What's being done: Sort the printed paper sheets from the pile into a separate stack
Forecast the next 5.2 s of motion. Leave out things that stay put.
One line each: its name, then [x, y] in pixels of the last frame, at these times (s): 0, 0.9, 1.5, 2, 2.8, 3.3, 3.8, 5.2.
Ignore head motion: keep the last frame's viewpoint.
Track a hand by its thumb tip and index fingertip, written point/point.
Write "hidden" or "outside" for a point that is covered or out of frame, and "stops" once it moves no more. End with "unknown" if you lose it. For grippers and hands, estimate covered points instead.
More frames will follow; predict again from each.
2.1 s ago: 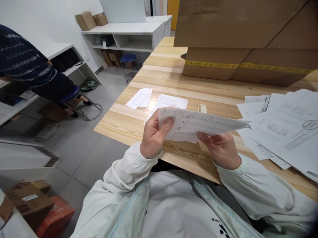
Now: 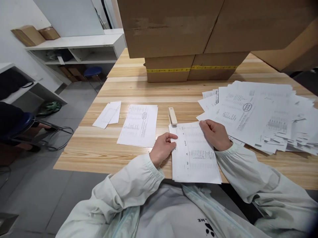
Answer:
printed paper sheets with tables: [194, 152] [199, 136] [178, 133] [184, 136] [191, 154] [189, 153] [187, 156] [224, 120]
left hand: [175, 145]/[178, 139] [175, 144]/[177, 141] [157, 134]/[153, 128] [158, 136]/[148, 120] [172, 142]/[176, 140] [171, 139]/[175, 136] [172, 142]/[174, 138] [148, 148]/[144, 140]
right hand: [200, 121]/[208, 131] [230, 125]/[226, 122] [185, 131]/[187, 123] [195, 128]/[195, 123] [200, 136]/[201, 125] [166, 103]/[165, 107] [158, 106]/[156, 100] [210, 126]/[211, 121]

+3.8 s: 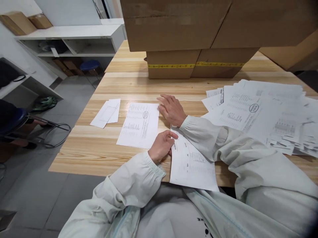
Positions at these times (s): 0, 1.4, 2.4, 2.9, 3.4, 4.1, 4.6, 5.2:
printed paper sheets with tables: [193, 161] [246, 127] stops
printed sheet with oval stamp: [139, 124] [144, 126] [147, 130] [145, 130] stops
left hand: [174, 144]/[177, 140] [149, 149]/[145, 141] [156, 161]/[146, 148] [156, 157]/[145, 146] [142, 144]/[145, 147] [149, 152]/[147, 150] [150, 148]/[147, 145] [146, 144]/[143, 147]
right hand: [160, 106]/[158, 98] [215, 128]/[217, 123] [163, 143]/[160, 138] [162, 140]/[159, 136] [163, 139]/[163, 134] [154, 136]/[157, 141] [154, 137]/[156, 142] [156, 134]/[157, 141]

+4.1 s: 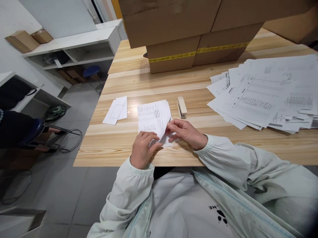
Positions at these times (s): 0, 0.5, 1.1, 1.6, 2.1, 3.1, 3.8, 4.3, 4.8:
printed sheet with oval stamp: [154, 119] [154, 120] [154, 121] [143, 119] [127, 110] [179, 92] [217, 68] [217, 71] [199, 84]
printed sheet with oval stamp: hidden hidden hidden [160, 128] [155, 124] [167, 147] [176, 143] [171, 148] [164, 146]
left hand: [161, 142]/[159, 140] [162, 137]/[158, 136] [158, 134]/[155, 138] [130, 128]/[130, 130] [109, 120]/[109, 123] [134, 136]/[107, 115] [160, 140]/[162, 137] [156, 138]/[159, 139] [149, 134]/[152, 135]
right hand: [166, 124]/[168, 130] [166, 124]/[167, 131] [167, 121]/[168, 130] [168, 132]/[172, 121] [169, 132]/[169, 120] [181, 111]/[179, 110] [206, 88]/[197, 100] [205, 89]/[211, 97] unknown

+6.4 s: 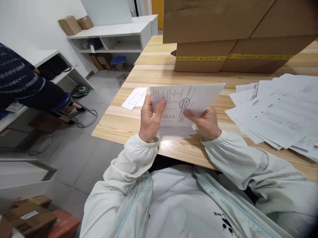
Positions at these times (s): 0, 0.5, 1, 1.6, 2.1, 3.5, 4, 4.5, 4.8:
printed sheet with oval stamp: [183, 105] [207, 95] [237, 141] [220, 144] [215, 140] [215, 128] [237, 117] [274, 100] [274, 100]
printed sheet with oval stamp: [183, 106] [207, 97] [237, 141] [220, 144] [215, 140] [215, 128] hidden hidden hidden
printed sheet with oval stamp: [175, 132] [174, 123] [173, 116] [157, 101] [157, 101] [157, 101] [157, 101] [155, 100] [155, 100]
left hand: [166, 100]/[163, 96] [185, 95]/[169, 72] [194, 140]/[201, 137] [188, 126]/[185, 127] [197, 135]/[199, 131] [191, 130]/[201, 127] [167, 115]/[170, 113] [160, 117]/[161, 114] [158, 117]/[163, 112]
right hand: [183, 112]/[185, 107] [218, 99]/[213, 98] [238, 131]/[235, 129] [227, 129]/[224, 127] [237, 126]/[238, 120] [232, 142]/[225, 130] unknown

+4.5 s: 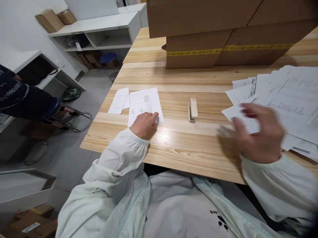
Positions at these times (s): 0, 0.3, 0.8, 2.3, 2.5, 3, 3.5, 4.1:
printed sheet with oval stamp: [145, 104] [145, 105] [145, 104] [147, 115] [146, 124] [151, 129] [159, 132] [159, 136]
printed sheet with oval stamp: hidden hidden hidden [148, 116] [147, 124] [152, 128] [160, 131] [160, 135]
left hand: [153, 122]/[154, 118] [151, 123]/[156, 117] [151, 123]/[158, 115] [120, 118]/[133, 113] [128, 120]/[140, 115] [139, 129]/[139, 124] [141, 127]/[154, 126] [148, 130]/[155, 128]

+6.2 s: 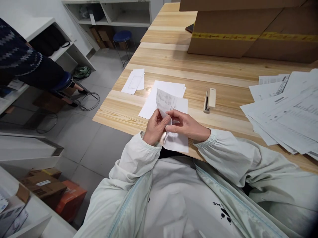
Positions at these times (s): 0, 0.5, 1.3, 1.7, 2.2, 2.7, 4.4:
printed sheet with oval stamp: [173, 119] [176, 129] [178, 141] [179, 138] [217, 123] [236, 120] hidden
printed sheet with oval stamp: [173, 119] [176, 129] [178, 141] [179, 138] [170, 143] [174, 146] [167, 153]
left hand: [171, 115]/[169, 110] [158, 142]/[159, 131] [165, 159]/[168, 152] [167, 160]/[165, 150] [166, 158]/[161, 149] [164, 158]/[162, 152] [151, 149]/[145, 149]
right hand: [165, 127]/[162, 118] [175, 160]/[169, 135] [175, 169]/[172, 160] [177, 162]/[175, 162] [251, 140]/[242, 143] [283, 133]/[275, 138] unknown

